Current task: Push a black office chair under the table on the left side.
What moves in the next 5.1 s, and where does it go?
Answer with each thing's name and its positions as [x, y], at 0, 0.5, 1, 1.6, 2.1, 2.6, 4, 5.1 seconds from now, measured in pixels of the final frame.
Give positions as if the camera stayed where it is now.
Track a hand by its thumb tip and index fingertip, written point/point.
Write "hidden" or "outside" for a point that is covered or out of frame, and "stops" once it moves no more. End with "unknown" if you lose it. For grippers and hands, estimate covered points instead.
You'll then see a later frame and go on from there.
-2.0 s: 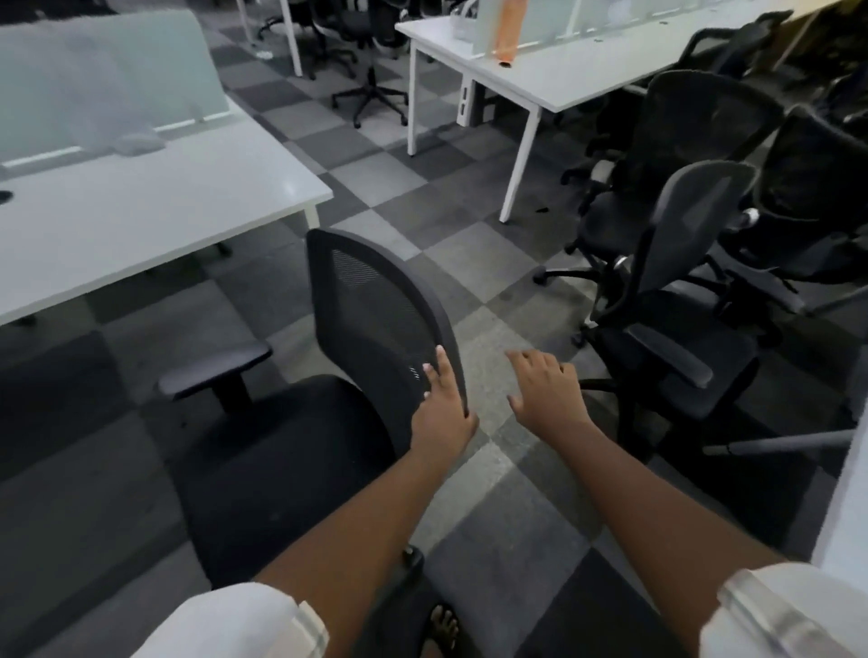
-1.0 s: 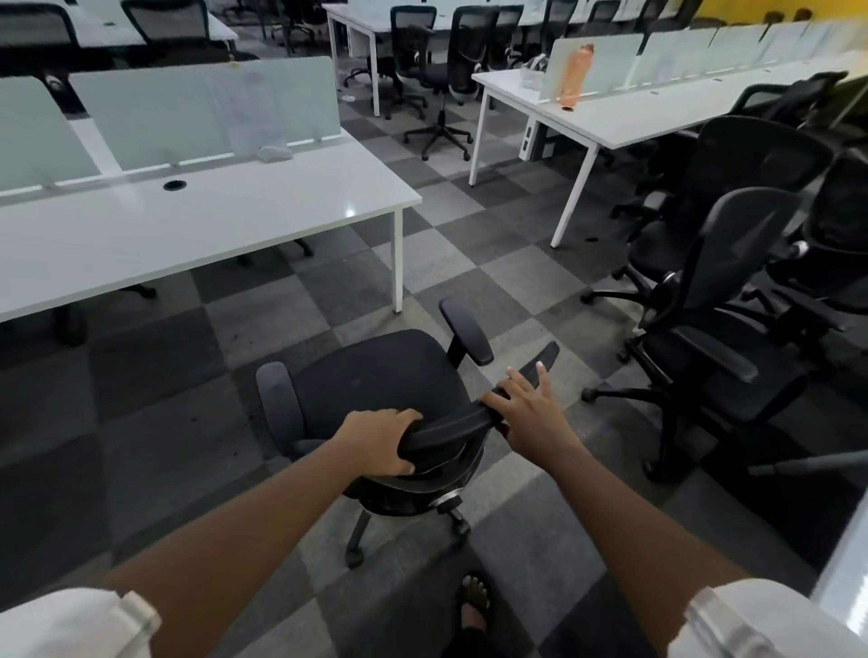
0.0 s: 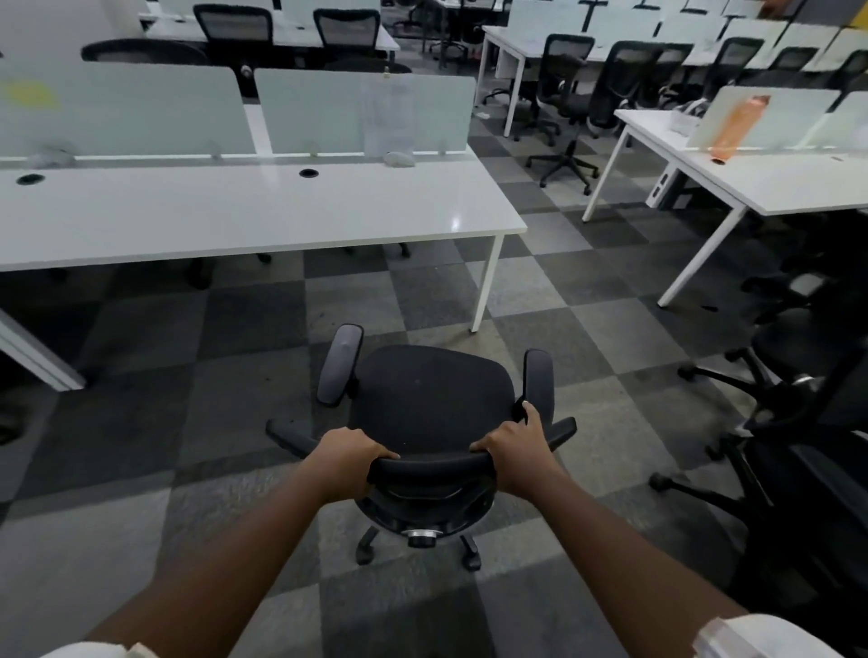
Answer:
black mesh office chair: [427, 434] [341, 402] [179, 385] [19, 346] outside outside outside outside
left hand: [372, 474]/[401, 454] [294, 452]/[318, 420] [100, 418]/[134, 393] outside/[25, 353] outside outside outside outside
right hand: [493, 470]/[474, 453] [399, 401]/[381, 395] [233, 386]/[219, 384] [117, 336]/[105, 334] [46, 293]/[48, 293] [36, 257]/[37, 259] [55, 229]/[52, 226] [41, 255]/[24, 194]

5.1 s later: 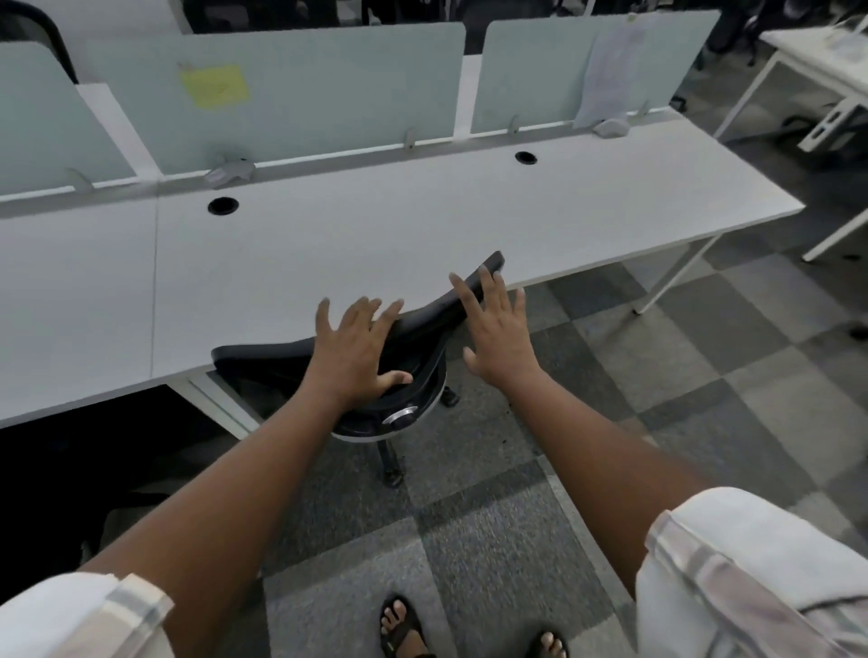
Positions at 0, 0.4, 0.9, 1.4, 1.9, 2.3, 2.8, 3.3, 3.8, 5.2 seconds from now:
black mesh office chair: [380, 373] [400, 371] stops
left hand: [413, 373]/[396, 298] [541, 403]/[545, 321] outside outside unknown
right hand: [472, 351]/[464, 274] [612, 401]/[640, 325] outside unknown

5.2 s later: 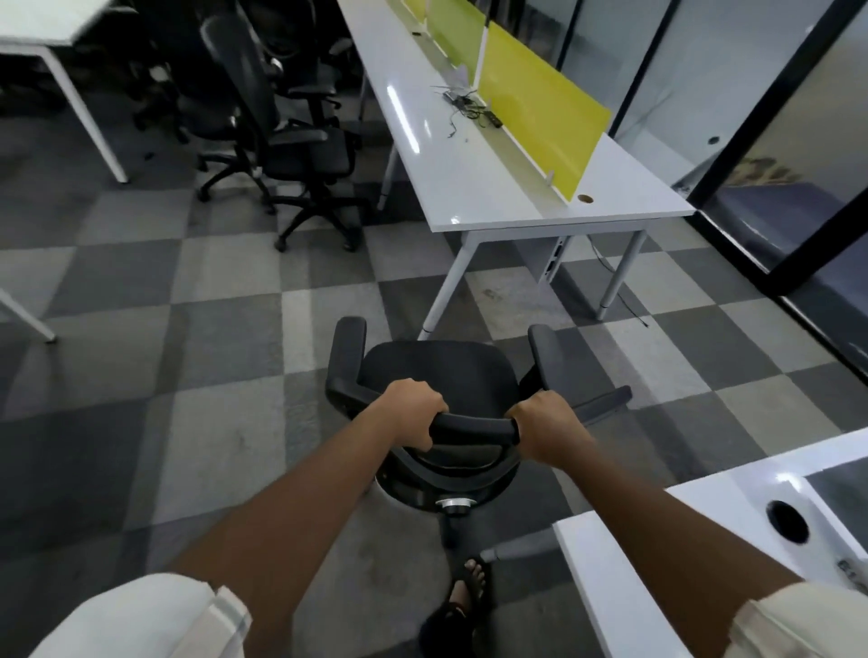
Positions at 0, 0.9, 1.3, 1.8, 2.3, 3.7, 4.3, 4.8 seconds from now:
black mesh office chair: [448, 427] [198, 480] [113, 451] [46, 400] outside outside outside outside
left hand: [422, 442]/[431, 430] [93, 544]/[131, 495] [10, 482]/[41, 442] outside outside outside outside outside
right hand: [523, 435]/[520, 436] [231, 443]/[219, 451] [138, 382]/[128, 392] [53, 310]/[51, 324] outside outside outside outside

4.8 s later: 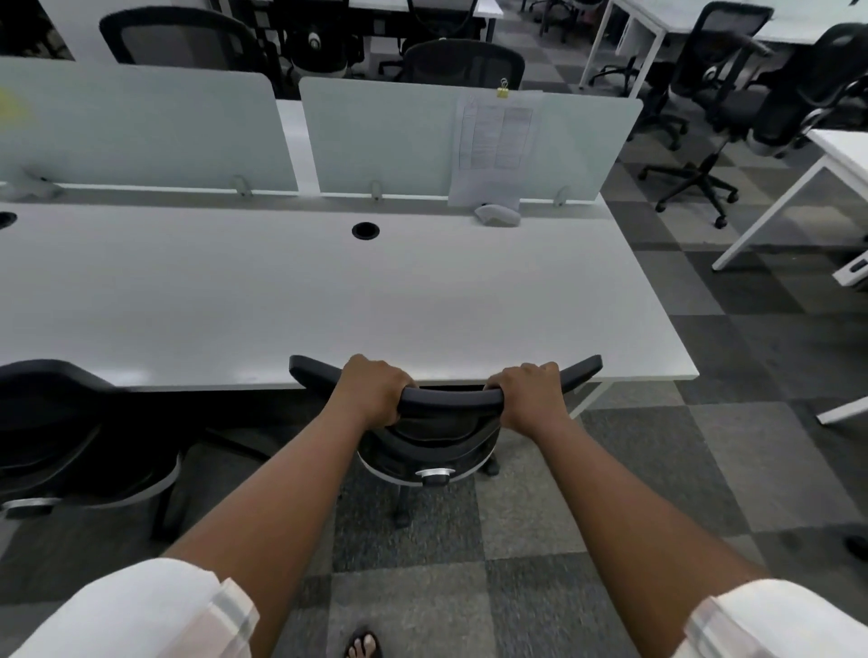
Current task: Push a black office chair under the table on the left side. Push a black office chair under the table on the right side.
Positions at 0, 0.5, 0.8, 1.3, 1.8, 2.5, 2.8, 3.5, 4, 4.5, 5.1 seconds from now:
black mesh office chair: [434, 427] [415, 440] [443, 458] [443, 458] hidden hidden hidden hidden hidden hidden hidden
left hand: [394, 403]/[413, 391] [376, 420]/[372, 348] [295, 448]/[252, 368] outside unknown
right hand: [506, 406]/[490, 394] [458, 430]/[458, 356] [372, 447]/[378, 357] outside unknown

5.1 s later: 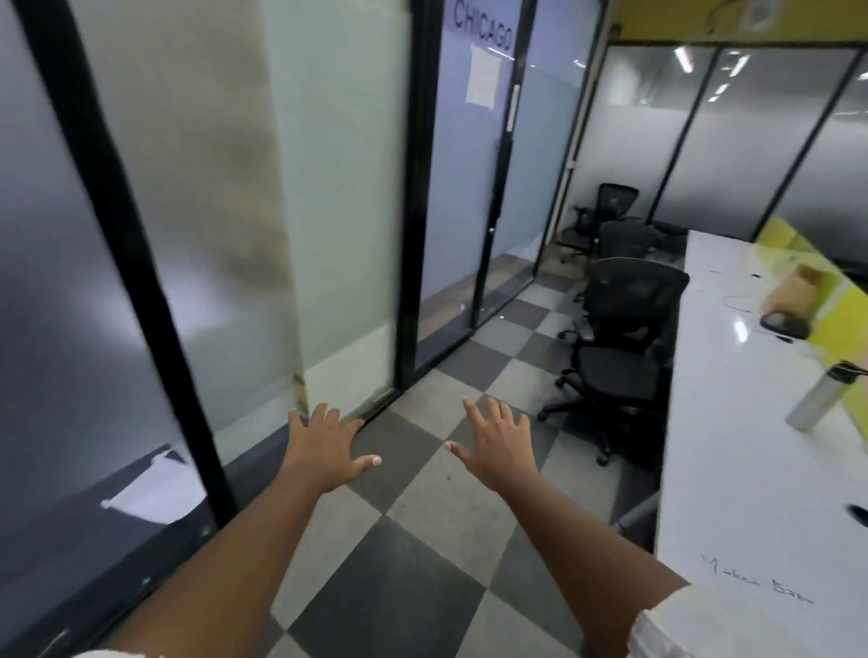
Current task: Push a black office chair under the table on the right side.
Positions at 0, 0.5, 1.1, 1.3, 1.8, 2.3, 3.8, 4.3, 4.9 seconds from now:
black mesh office chair: [624, 339] [624, 339] [624, 339] [624, 339] [624, 339] [624, 339] [616, 336] [596, 337] [577, 352]
left hand: [379, 455]/[357, 417] [443, 365]/[433, 338] [503, 286]/[497, 273] [510, 273]/[506, 261] [539, 254]/[539, 242] [571, 239]/[576, 228] [604, 264]/[623, 262] [587, 268]/[589, 274] [569, 278]/[573, 283]
right hand: [448, 443]/[470, 399] [501, 381]/[524, 360] [541, 298]/[560, 288] [543, 282]/[560, 272] [562, 261]/[579, 257] [597, 245]/[616, 244] [595, 272]/[606, 273] [583, 281]/[585, 285] [554, 285]/[557, 289]

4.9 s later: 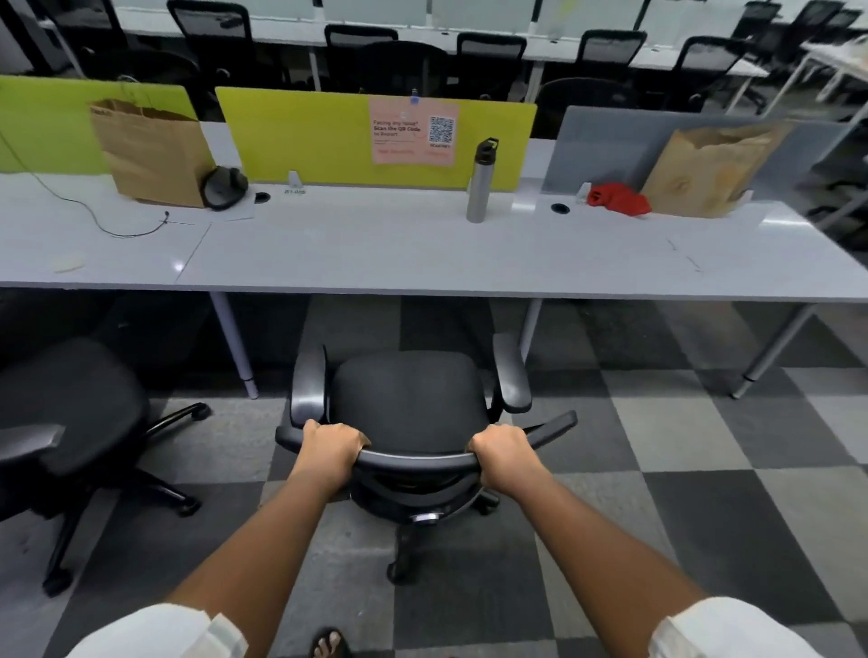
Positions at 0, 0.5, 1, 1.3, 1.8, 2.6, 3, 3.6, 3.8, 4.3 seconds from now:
black mesh office chair: [414, 441] [463, 441] [510, 437] [534, 440] [575, 448] [660, 423] [680, 399] [694, 366] [691, 354] [692, 344]
left hand: [349, 465]/[362, 451] [413, 437]/[425, 438] [466, 407]/[477, 411] [489, 399]/[503, 408] [548, 400]/[563, 409] [689, 373]/[696, 378] [721, 346]/[729, 350] [740, 294]/[747, 296] [745, 286]/[749, 288] [751, 274]/[756, 279]
right hand: [494, 466]/[484, 461] [561, 472]/[548, 466] [605, 476]/[591, 470] [630, 483]/[617, 476] [691, 485]/[677, 477] [831, 434]/[813, 426] [855, 388]/[834, 383] [853, 317]/[835, 315] [849, 303]/[830, 299] [848, 283]/[833, 281]

